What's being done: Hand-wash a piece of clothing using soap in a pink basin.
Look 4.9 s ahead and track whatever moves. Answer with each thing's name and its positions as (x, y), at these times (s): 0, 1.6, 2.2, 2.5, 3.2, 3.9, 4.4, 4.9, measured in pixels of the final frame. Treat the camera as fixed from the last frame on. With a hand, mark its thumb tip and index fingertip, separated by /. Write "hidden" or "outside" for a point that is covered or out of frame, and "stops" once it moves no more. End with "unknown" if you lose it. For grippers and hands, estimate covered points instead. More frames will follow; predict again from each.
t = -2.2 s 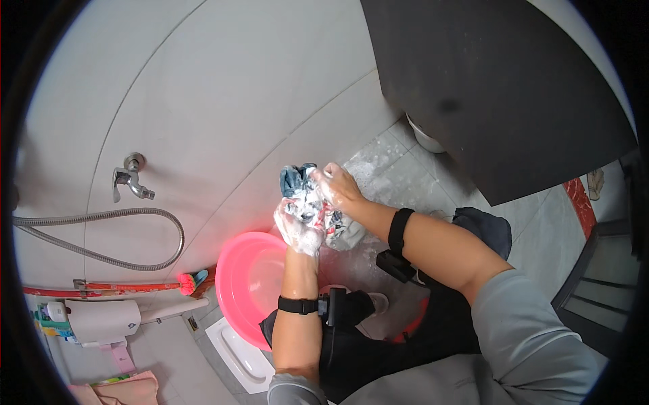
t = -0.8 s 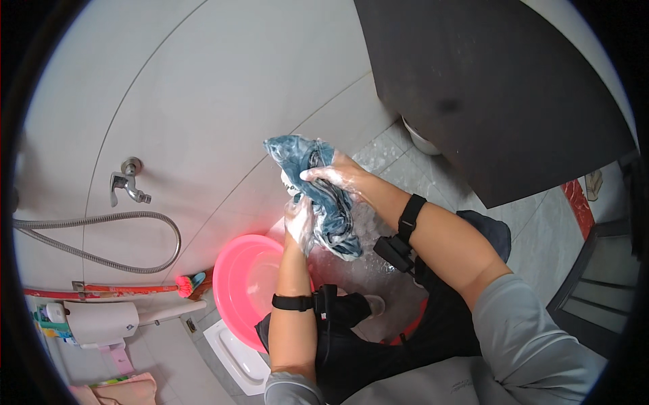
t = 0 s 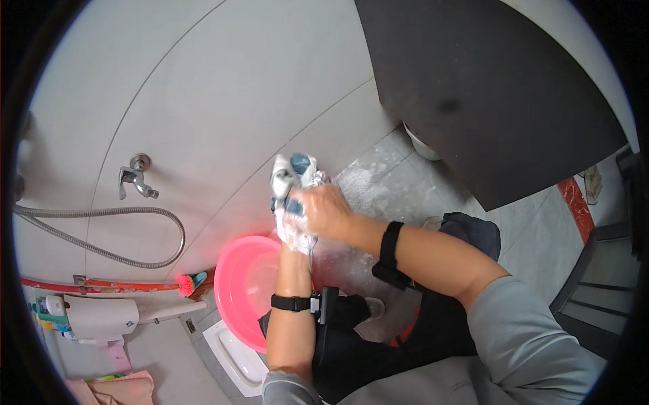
blue and white printed garment: (298, 182) (334, 207) (331, 217) (379, 193) (296, 220) (313, 225) (330, 238) (331, 233)
left hand: (283, 188)/(302, 177) (294, 186)/(299, 182) (294, 180)/(317, 179) (313, 202)/(318, 197) (292, 196)/(310, 191) (288, 192)/(297, 190) (293, 190)/(308, 189) (298, 183)/(320, 179)
right hand: (286, 214)/(298, 198) (319, 170)/(325, 157) (317, 159)/(326, 153) (308, 196)/(312, 196) (290, 214)/(299, 210) (300, 165)/(305, 185) (297, 185)/(306, 194) (301, 176)/(312, 183)

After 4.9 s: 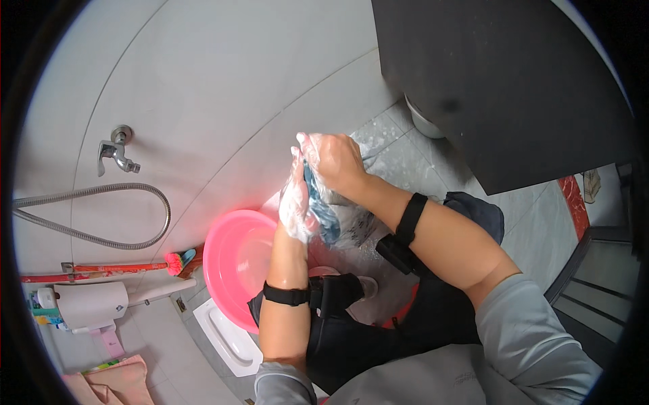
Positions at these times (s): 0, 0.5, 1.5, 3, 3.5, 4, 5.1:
blue and white printed garment: (330, 208) (304, 207) (308, 200) (302, 196) (318, 192) (325, 202) (314, 191)
left hand: (294, 152)/(318, 148) (270, 161)/(282, 154) (287, 164)/(294, 162) (267, 176)/(282, 166) (274, 151)/(305, 137) (288, 163)/(298, 153) (267, 154)/(288, 141)
right hand: (298, 145)/(309, 153) (290, 166)/(294, 178) (296, 181)/(304, 181) (285, 190)/(292, 191) (302, 135)/(305, 141) (295, 165)/(304, 166) (294, 136)/(295, 151)

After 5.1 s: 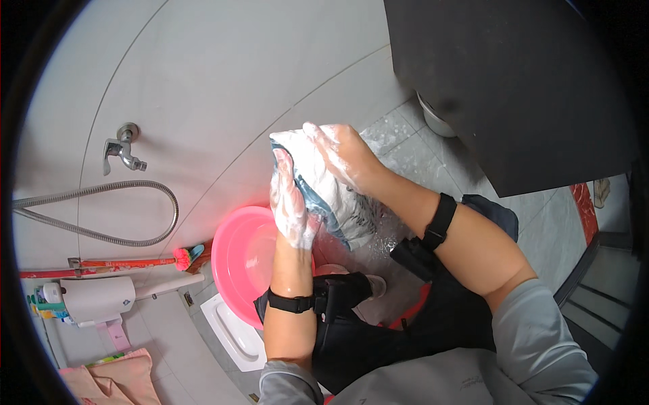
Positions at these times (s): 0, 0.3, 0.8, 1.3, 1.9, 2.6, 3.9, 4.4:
blue and white printed garment: (324, 190) (346, 207) (334, 208) (316, 199) (333, 193) (311, 185) (310, 196) (331, 181)
left hand: (277, 152)/(299, 139) (292, 158)/(311, 149) (293, 154)/(313, 145) (259, 156)/(278, 143) (298, 150)/(313, 146) (264, 161)/(300, 141) (247, 160)/(276, 142) (301, 155)/(315, 149)
right hand: (305, 134)/(306, 149) (305, 169)/(314, 170) (306, 159)/(318, 166) (298, 159)/(311, 165) (317, 133)/(321, 139) (288, 190)/(298, 192) (301, 170)/(311, 173) (325, 119)/(332, 120)

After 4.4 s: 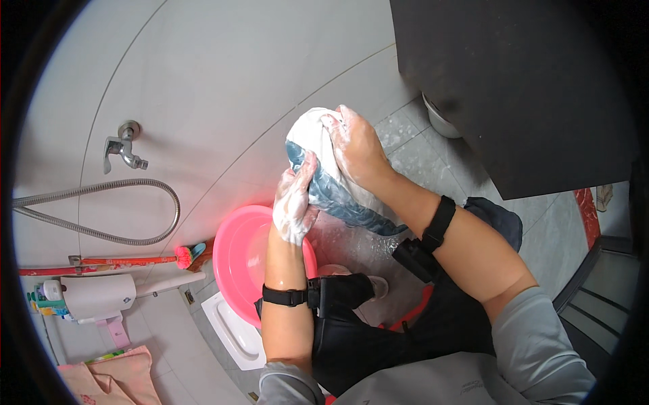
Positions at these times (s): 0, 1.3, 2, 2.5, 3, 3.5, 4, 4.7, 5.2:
blue and white printed garment: (333, 182) (344, 191) (322, 204) (328, 181) (325, 198) (338, 203) (342, 203) (328, 208) (343, 204)
left hand: (303, 155)/(316, 149) (302, 152)/(317, 143) (243, 159)/(281, 142) (304, 157)/(310, 155) (288, 152)/(309, 151) (299, 160)/(321, 150) (293, 168)/(314, 151) (279, 162)/(301, 147) (310, 166)/(328, 154)
right hand: (327, 119)/(333, 120) (322, 163)/(330, 165) (305, 186)/(317, 184) (313, 146)/(318, 141) (315, 165)/(318, 155) (310, 178)/(319, 175) (317, 168)/(322, 166) (306, 172)/(316, 174) (318, 166)/(326, 172)

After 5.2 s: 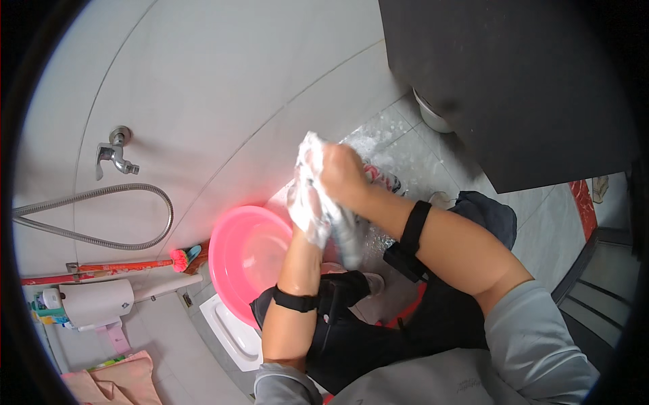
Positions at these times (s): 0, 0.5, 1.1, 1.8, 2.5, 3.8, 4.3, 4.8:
blue and white printed garment: (333, 202) (314, 189) (307, 194) (322, 177) (329, 181) (303, 189) (316, 160) (326, 172)
left hand: (298, 166)/(316, 153) (288, 179)/(302, 158) (262, 152)/(292, 136) (277, 151)/(301, 145) (300, 166)/(317, 155) (252, 153)/(285, 138) (279, 152)/(301, 151) (288, 164)/(311, 150)
right hand: (306, 165)/(315, 170) (297, 179)/(305, 176) (307, 143)/(332, 141) (318, 133)/(320, 130) (305, 172)/(314, 168) (300, 182)/(302, 175) (304, 163)/(316, 160) (299, 176)/(310, 181)

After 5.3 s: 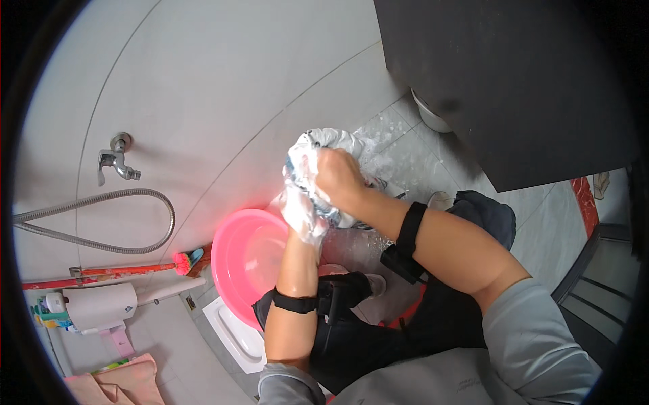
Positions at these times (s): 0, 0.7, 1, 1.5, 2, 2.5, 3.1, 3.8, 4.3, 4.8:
blue and white printed garment: (322, 172) (318, 181) (322, 173) (310, 168) (319, 186) (309, 201) (306, 171) (306, 183) (291, 189) (320, 186)
left hand: (280, 169)/(300, 157) (283, 161)/(302, 149) (287, 158)/(305, 149) (264, 173)/(291, 157) (285, 168)/(306, 152) (236, 168)/(259, 152) (279, 170)/(297, 168) (280, 171)/(301, 159) (257, 178)/(282, 149) (280, 169)/(292, 159)
right hand: (291, 180)/(301, 179) (303, 138)/(312, 144) (301, 133)/(313, 140) (278, 190)/(289, 188) (303, 152)/(312, 155) (292, 177)/(296, 172) (296, 186)/(303, 181) (303, 175)/(315, 177) (287, 162)/(304, 151) (294, 167)/(302, 165)

